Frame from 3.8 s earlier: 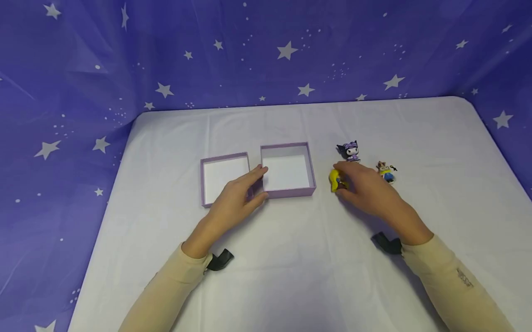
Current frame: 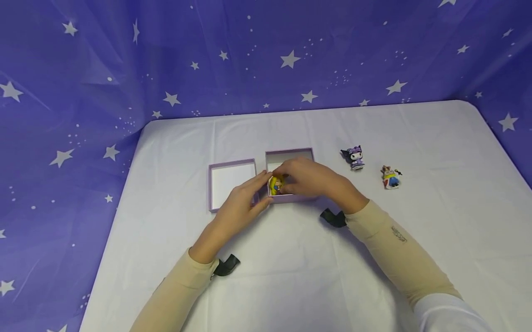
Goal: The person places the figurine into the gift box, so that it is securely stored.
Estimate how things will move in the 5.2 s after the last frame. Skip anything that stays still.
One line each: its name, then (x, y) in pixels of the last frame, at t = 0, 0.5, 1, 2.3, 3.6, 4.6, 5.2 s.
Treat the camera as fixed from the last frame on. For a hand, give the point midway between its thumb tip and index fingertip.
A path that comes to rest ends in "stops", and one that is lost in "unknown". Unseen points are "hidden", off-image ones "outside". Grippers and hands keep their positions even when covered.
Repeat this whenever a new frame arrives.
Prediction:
purple and black Kuromi figurine: (354, 158) (354, 158) hidden (353, 158) (325, 152) (292, 168) (288, 171)
right hand: (274, 186) (279, 179) (320, 148) (353, 159) (323, 153) (289, 168) (283, 175)

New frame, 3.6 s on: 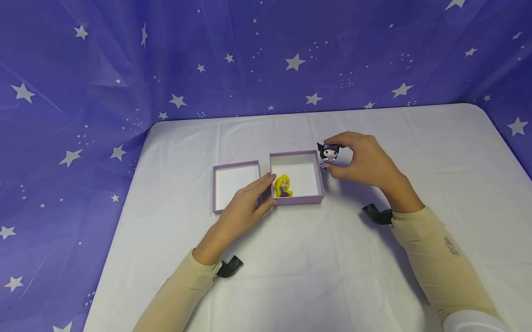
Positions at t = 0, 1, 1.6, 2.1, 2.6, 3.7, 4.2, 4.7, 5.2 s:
purple and black Kuromi figurine: (329, 155) (296, 170) (291, 173) stops
right hand: (327, 155) (293, 170) (287, 177) (288, 177) (291, 174) (321, 164) (339, 160) (363, 158) (383, 166)

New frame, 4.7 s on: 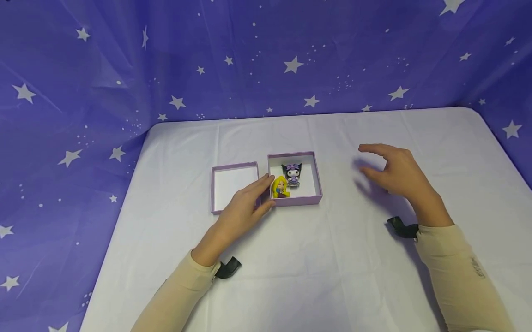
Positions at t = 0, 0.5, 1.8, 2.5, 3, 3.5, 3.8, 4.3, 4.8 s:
blue, yellow and white figurine: (393, 182) (393, 182) (392, 184) (388, 184) (380, 180) (356, 174) (342, 173) (319, 175) (313, 177)
right hand: (360, 159) (380, 167) (388, 184) (385, 185) (377, 180) (354, 175) (339, 174) (316, 179) (309, 182)

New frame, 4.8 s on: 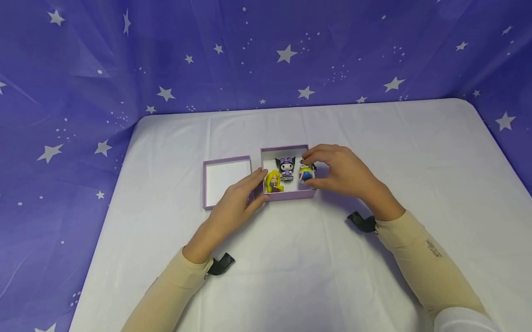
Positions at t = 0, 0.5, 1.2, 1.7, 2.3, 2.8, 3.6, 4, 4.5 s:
blue, yellow and white figurine: (307, 172) (301, 179) (299, 182) stops
purple gift box lid: (228, 183) (228, 183) (228, 183) (228, 183) (228, 183) (228, 183) (228, 183) (218, 179) (218, 160)
right hand: (303, 176) (296, 180) (299, 187) (295, 185) (263, 178) (231, 191) (236, 188) (233, 182) (251, 162)

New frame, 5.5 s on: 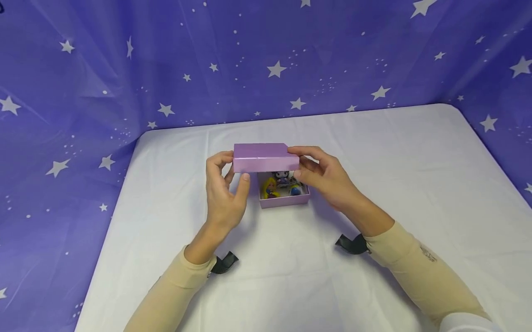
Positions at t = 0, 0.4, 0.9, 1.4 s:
purple gift box lid: (264, 158) (277, 164) (280, 170) (283, 176)
left hand: (238, 168) (255, 183) (260, 191) (262, 196)
right hand: (292, 163) (300, 178) (303, 187) (305, 194)

